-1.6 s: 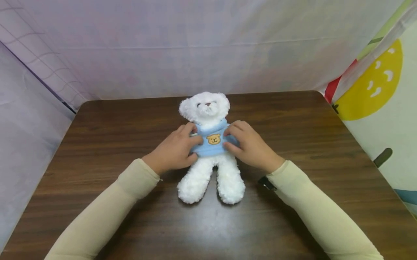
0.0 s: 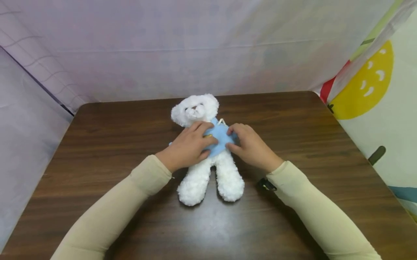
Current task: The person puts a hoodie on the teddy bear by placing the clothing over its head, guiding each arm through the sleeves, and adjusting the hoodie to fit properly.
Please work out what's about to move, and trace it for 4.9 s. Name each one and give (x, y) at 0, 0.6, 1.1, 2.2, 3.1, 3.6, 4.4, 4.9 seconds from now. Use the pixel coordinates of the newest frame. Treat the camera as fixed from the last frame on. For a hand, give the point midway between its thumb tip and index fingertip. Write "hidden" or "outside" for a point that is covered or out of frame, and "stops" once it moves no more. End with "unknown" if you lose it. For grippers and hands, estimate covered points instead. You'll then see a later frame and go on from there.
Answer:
right hand: (233, 140) (232, 143) (232, 146) (236, 137) (241, 133) (238, 127) (237, 137) (243, 127)

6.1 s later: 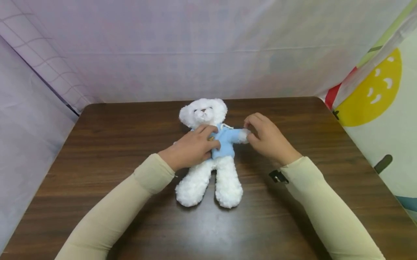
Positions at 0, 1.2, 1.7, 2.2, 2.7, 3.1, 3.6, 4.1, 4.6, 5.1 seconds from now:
light blue toy hoodie: (221, 142) (204, 143) stops
left hand: (221, 151) (197, 134) (205, 150) (203, 149) (201, 144) (201, 144) (201, 145) (198, 143) (195, 145) (185, 150)
right hand: (249, 133) (216, 142) (216, 144) (214, 145) (215, 146) (215, 144) (214, 142) stops

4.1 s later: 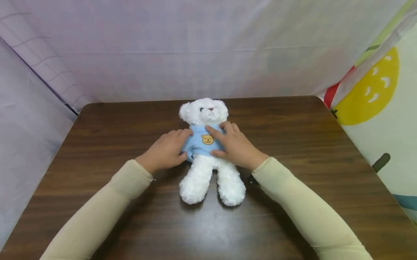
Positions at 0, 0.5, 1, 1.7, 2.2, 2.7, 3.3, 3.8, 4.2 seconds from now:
light blue toy hoodie: (203, 142) (203, 142) (202, 142) (203, 141) (204, 140) (207, 141) (212, 140) (213, 138) (210, 136)
left hand: (196, 142) (194, 144) (184, 149) (185, 145) (180, 135) (196, 157) (194, 137) (188, 142) (189, 141)
right hand: (214, 140) (214, 140) (214, 139) (214, 139) (217, 139) (219, 139) (234, 132) (247, 142) (249, 140)

